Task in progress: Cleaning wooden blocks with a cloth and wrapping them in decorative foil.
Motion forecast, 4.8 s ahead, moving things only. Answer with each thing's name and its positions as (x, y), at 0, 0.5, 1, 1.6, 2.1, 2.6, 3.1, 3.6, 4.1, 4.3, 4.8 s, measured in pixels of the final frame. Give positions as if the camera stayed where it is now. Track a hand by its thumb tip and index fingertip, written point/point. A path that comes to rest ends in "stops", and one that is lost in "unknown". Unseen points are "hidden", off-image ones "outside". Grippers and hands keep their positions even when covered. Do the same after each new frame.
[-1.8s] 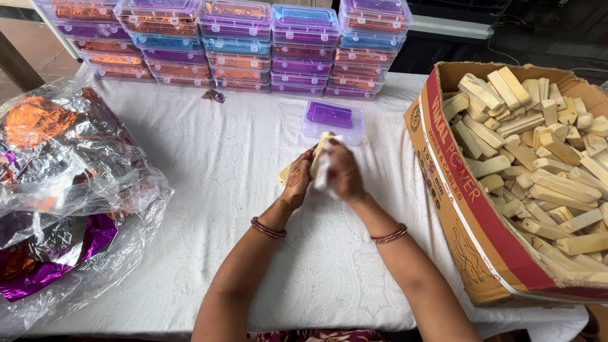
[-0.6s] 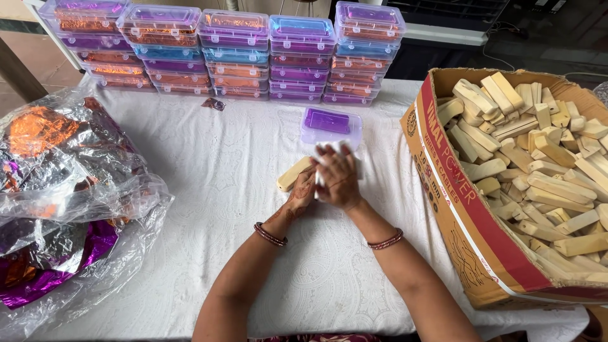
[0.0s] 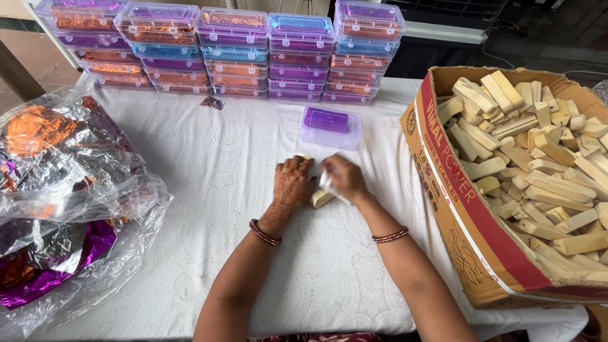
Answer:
pale wooden block: (323, 197) (323, 197) (323, 197) (328, 191) (331, 177) (329, 177) (327, 177) (331, 177) (326, 177) (335, 181) (334, 188)
pale wooden block: (299, 170) (306, 167) (314, 164) (296, 156) (322, 173) (322, 171) (322, 170) (326, 170) (323, 168) (336, 172) (334, 177)
white cloth: (330, 181) (325, 154) (366, 166) (364, 162) (364, 162) (322, 189) (338, 164) (345, 157) (341, 169) (335, 187) (299, 283)
left hand: (323, 183)/(315, 165) (312, 166)/(321, 164) (317, 165)/(313, 154) (298, 165)/(295, 151) (327, 190)/(319, 154) (306, 171)/(309, 160) (325, 185)/(304, 145) (327, 194)/(304, 142) (323, 191)/(304, 142) (333, 198)/(321, 148) (126, 204)/(116, 207)
right hand: (329, 165)/(327, 164) (310, 185)/(309, 164) (393, 144)/(379, 146) (327, 200)/(324, 178) (330, 186)/(331, 163) (320, 175)/(315, 166) (333, 161)/(332, 148) (340, 163)/(342, 153) (347, 162)/(346, 154) (353, 164)/(357, 149) (330, 194)/(339, 166)

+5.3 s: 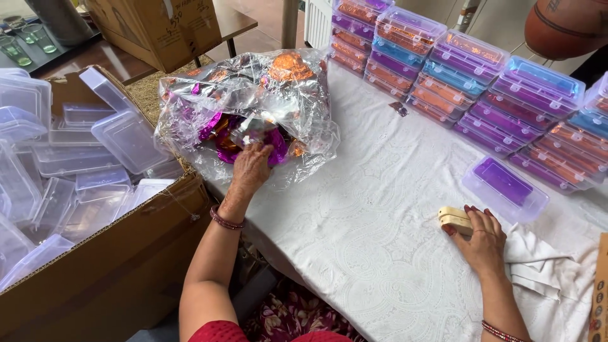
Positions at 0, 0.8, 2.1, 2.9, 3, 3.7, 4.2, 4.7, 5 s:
pale wooden block: (458, 222) (466, 227) (466, 227) (466, 227) (466, 227) (466, 227) (478, 242) (461, 220) (451, 224)
pale wooden block: (458, 214) (465, 212) (465, 212) (465, 212) (465, 212) (477, 226) (484, 235) (472, 216) (460, 219)
purple and silver foil sheet: (271, 148) (275, 133) (314, 164) (373, 208) (375, 206) (477, 218) (457, 196) (462, 251) (450, 196)
left hand: (272, 167)/(273, 151) (266, 143)/(262, 143) (263, 151)/(263, 126) (270, 134)/(267, 123) (271, 134)/(267, 124) (406, 203)/(423, 164) (411, 184)/(399, 163) (422, 238)/(437, 207) (417, 234)/(411, 193)
right hand: (443, 228)/(467, 209) (427, 221)/(447, 199) (360, 201)/(357, 197) (407, 239)/(404, 230) (407, 238)/(407, 229) (505, 228)/(510, 210) (487, 259)/(499, 234) (465, 236)/(484, 220) (452, 242)/(464, 225)

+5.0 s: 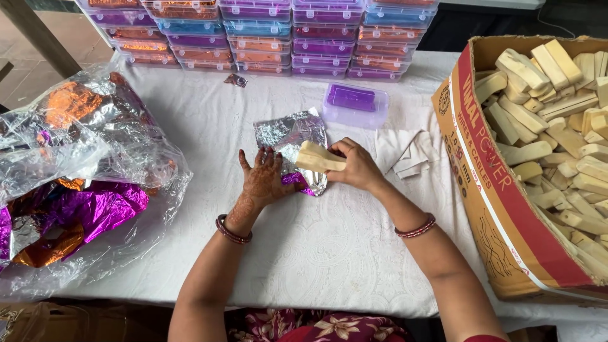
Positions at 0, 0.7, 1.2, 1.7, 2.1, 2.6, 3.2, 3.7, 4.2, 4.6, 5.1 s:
pale wooden block: (320, 162) (306, 168) (312, 169) (315, 171) (310, 175) (310, 179) (314, 177) (310, 179) hidden hidden hidden
pale wooden block: (324, 154) (306, 159) (310, 159) (315, 161) (309, 166) (309, 169) (313, 168) (309, 169) (307, 167) stops
left hand: (303, 187)/(279, 154) (301, 181)/(288, 140) (307, 200)/(304, 191) (307, 179)/(307, 152) (294, 186)/(300, 159) (299, 187)/(297, 166) (306, 207)/(301, 177) (286, 196)/(290, 181) (289, 179)/(285, 170) (289, 177)/(285, 170) (288, 171)/(283, 167)
right hand: (328, 177)/(331, 156) (310, 189)/(311, 149) (321, 192)/(327, 134) (340, 196)/(344, 158) (340, 184)/(342, 170) (339, 190)/(338, 179) (327, 200)/(329, 183) (335, 192)/(328, 176) (328, 173)/(330, 169) (329, 175)/(333, 171) (325, 170)/(333, 169)

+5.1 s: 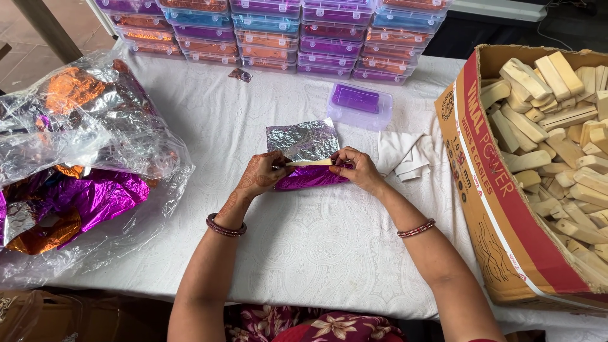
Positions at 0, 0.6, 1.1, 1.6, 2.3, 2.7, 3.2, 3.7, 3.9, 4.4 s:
left hand: (292, 169)/(287, 165) (298, 172)/(293, 165) (301, 184)/(293, 175) (299, 177)/(288, 175) (296, 172)/(286, 172) (294, 171)/(289, 168) (292, 172)/(293, 155) (295, 174)/(307, 170) (295, 171)/(306, 168) (305, 176)/(308, 168)
right hand: (330, 169)/(337, 169) (323, 186)/(330, 158) (326, 187)/(329, 169) (329, 176)/(334, 173) (321, 189)/(322, 162) (323, 187)/(325, 164) (323, 171)/(326, 165) (325, 169)/(326, 165) (314, 195)/(319, 179) (326, 157)/(333, 151)

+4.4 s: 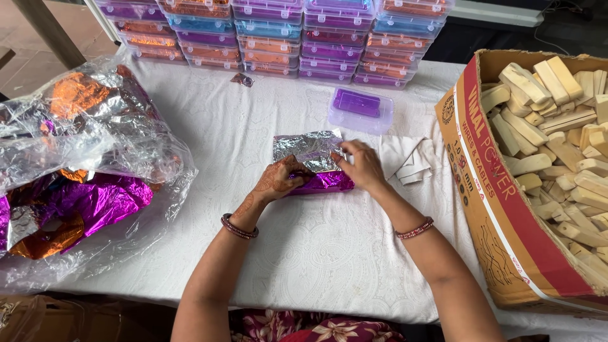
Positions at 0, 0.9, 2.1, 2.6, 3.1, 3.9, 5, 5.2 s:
purple and silver foil sheet: (312, 163) (320, 169) (335, 158) (335, 161) (334, 161) (331, 170) (336, 166) (336, 165)
left hand: (307, 180)/(309, 172) (304, 178)/(313, 170) (322, 163)/(307, 137) (317, 165)/(312, 156) (318, 167)/(317, 155) (319, 166)/(317, 157) (319, 168)/(317, 162) (322, 164)/(319, 164)
right hand: (328, 162)/(334, 156) (322, 177)/(326, 170) (340, 163)/(341, 149) (341, 167)/(341, 151) (341, 167)/(342, 160) (340, 181)/(340, 169) (351, 176)/(348, 169) (350, 171)/(350, 170)

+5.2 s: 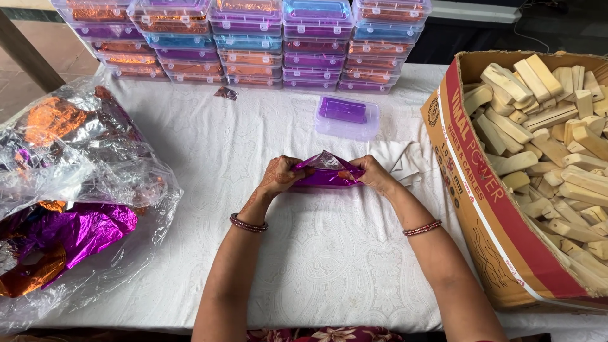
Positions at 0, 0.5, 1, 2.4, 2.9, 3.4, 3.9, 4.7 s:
purple and silver foil sheet: (325, 172) (324, 173) (323, 180) (328, 173) (323, 168) (319, 167) (334, 183) (322, 180)
left hand: (311, 172)/(308, 171) (314, 170)/(308, 168) (308, 176)/(306, 165) (309, 167)/(307, 165) (298, 166)/(298, 162) (296, 164)/(294, 161) (315, 174)/(316, 172) (310, 169)/(313, 167)
right hand: (339, 177)/(339, 176) (335, 184)/(336, 172) (337, 183)/(338, 175) (356, 187)/(359, 163) (352, 177)/(357, 160) (352, 175)/(354, 164) (343, 181)/(341, 171) (329, 203)/(328, 166)

